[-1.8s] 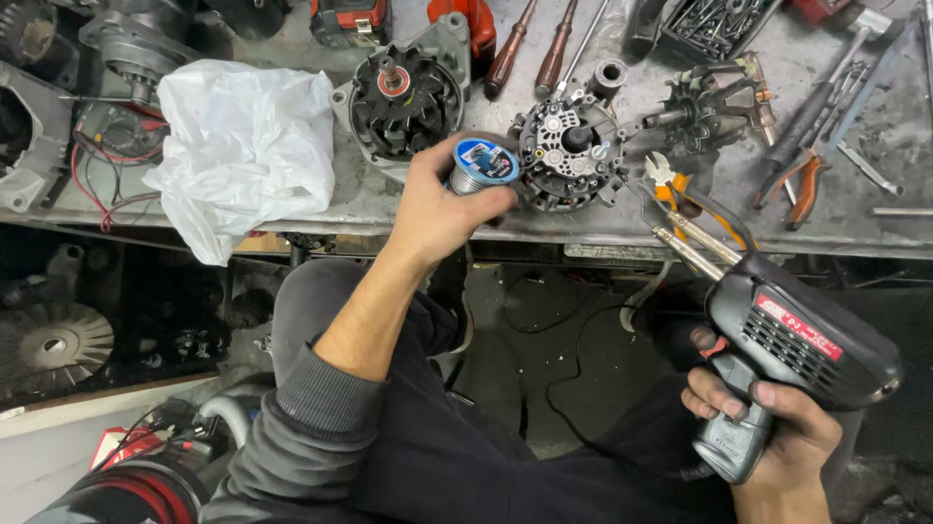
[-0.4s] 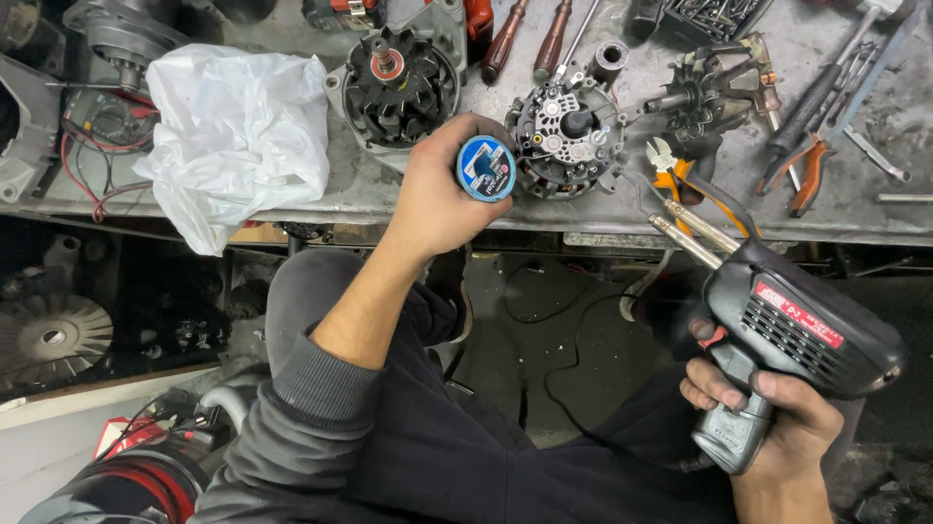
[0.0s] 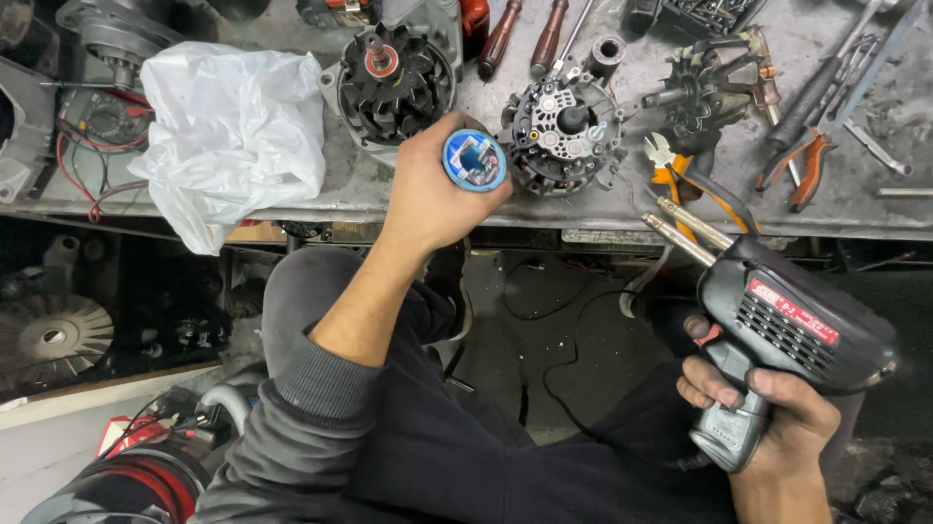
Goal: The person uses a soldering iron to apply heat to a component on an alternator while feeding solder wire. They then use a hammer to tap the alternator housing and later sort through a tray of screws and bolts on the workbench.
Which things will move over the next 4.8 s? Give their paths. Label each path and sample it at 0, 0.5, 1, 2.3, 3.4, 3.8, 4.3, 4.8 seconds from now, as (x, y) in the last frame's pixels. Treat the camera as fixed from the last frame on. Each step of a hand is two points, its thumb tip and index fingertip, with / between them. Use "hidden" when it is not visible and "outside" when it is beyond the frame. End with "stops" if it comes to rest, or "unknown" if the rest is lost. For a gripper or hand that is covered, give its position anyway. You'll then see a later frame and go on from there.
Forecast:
blue spool of solder wire: (474, 160) (471, 159) (468, 156) (508, 166) (518, 174) (520, 174) stops
black soldering gun: (783, 327) (780, 326) (783, 323) (745, 330) (737, 325) (739, 324) stops
left hand: (506, 181)/(484, 153) (507, 181)/(487, 148) (504, 170)/(476, 142) (511, 185)/(495, 133) (515, 197)/(505, 130) (517, 202)/(509, 126) stops
right hand: (768, 386)/(725, 311) (768, 382)/(724, 308) (770, 380)/(726, 307) (723, 389)/(681, 311) (711, 385)/(677, 312) (712, 385)/(681, 314) (711, 380)/(679, 313) (715, 376)/(684, 315)

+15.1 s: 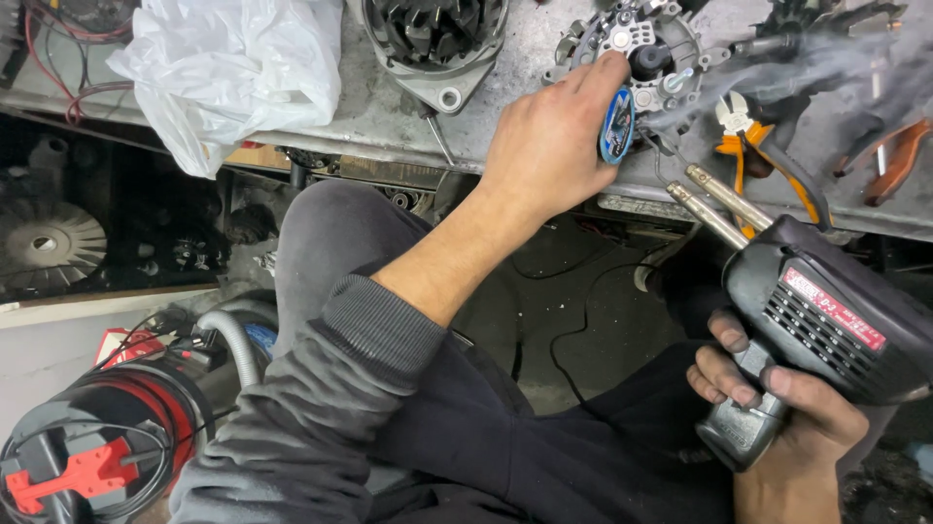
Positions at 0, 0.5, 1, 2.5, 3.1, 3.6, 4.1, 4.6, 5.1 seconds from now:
blue spool of solder wire: (615, 125) (612, 124) (613, 123) (616, 115) (546, 59) (546, 66) (582, 103) (658, 280) (723, 319)
black soldering gun: (822, 319) (817, 316) (819, 317) (834, 326) (894, 347) (899, 349) (893, 349) (886, 349) (903, 369)
left hand: (600, 153)/(616, 66) (596, 152)/(612, 62) (598, 150)/(612, 63) (608, 138)/(617, 61) (594, 44)/(562, 23) (529, 11)/(577, 18) (583, 47)/(597, 64) (687, 273)/(700, 253) (719, 364)/(769, 306)
right hand: (788, 383)/(746, 308) (780, 378)/(739, 303) (782, 382)/(746, 303) (793, 385)/(765, 298) (860, 416)/(812, 308) (859, 421)/(811, 317) (854, 420)/(796, 331) (794, 377)/(818, 288) (783, 355)/(811, 303)

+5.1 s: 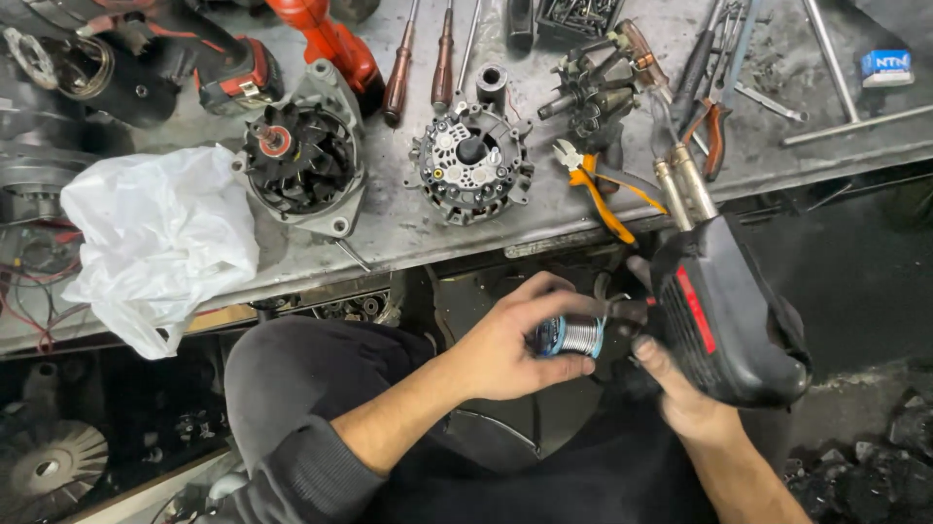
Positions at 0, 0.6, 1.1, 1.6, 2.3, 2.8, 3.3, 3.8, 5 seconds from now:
blue spool of solder wire: (570, 336) (544, 351) (534, 319) (520, 311) (451, 256) (431, 219) (419, 199) (403, 249) (418, 259)
black soldering gun: (722, 313) (722, 315) (732, 321) (727, 319) (708, 308) (701, 295) (688, 297) (693, 298) (663, 318)
alternator housing with rectifier: (468, 163) (468, 163) (468, 163) (468, 163) (468, 163) (470, 168) (469, 168) (448, 175) (448, 175)
left hand: (584, 374)/(595, 311) (563, 390)/(583, 340) (555, 337)/(567, 315) (541, 314)/(543, 290) (476, 265)/(457, 231) (472, 235)/(432, 198) (442, 224)/(426, 191) (389, 219)/(406, 222) (444, 274)/(421, 239)
right hand: (636, 341)/(643, 288) (635, 345)/(648, 275) (637, 344)/(659, 284) (640, 343)/(658, 277) (643, 343)/(653, 277) (644, 338)/(649, 271) (634, 341)/(637, 275) (641, 346)/(638, 274) (636, 384)/(604, 311)

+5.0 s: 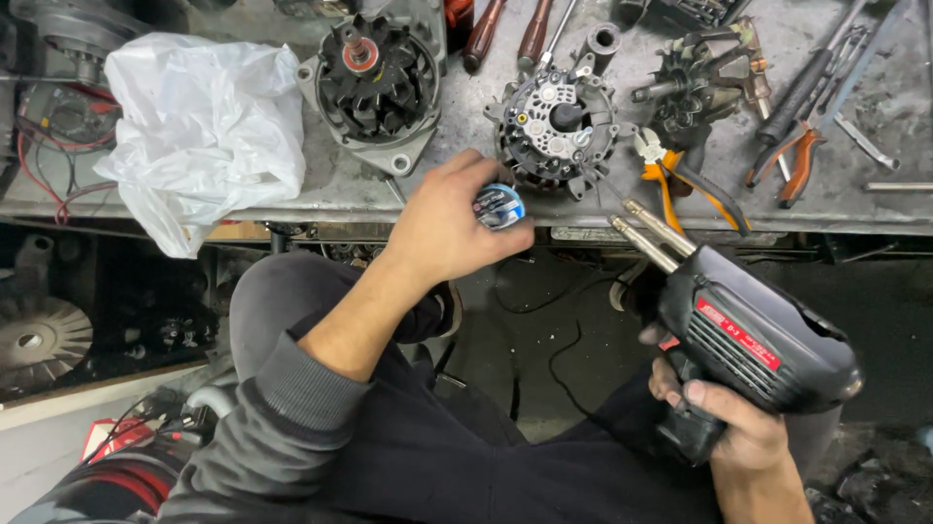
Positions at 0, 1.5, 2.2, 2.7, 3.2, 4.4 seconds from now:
blue spool of solder wire: (499, 208) (516, 226) (517, 224) (520, 225) stops
black soldering gun: (746, 335) (741, 322) stops
left hand: (523, 231)/(505, 188) (524, 261)/(528, 190) (528, 259)/(532, 190) (529, 262)/(536, 191) stops

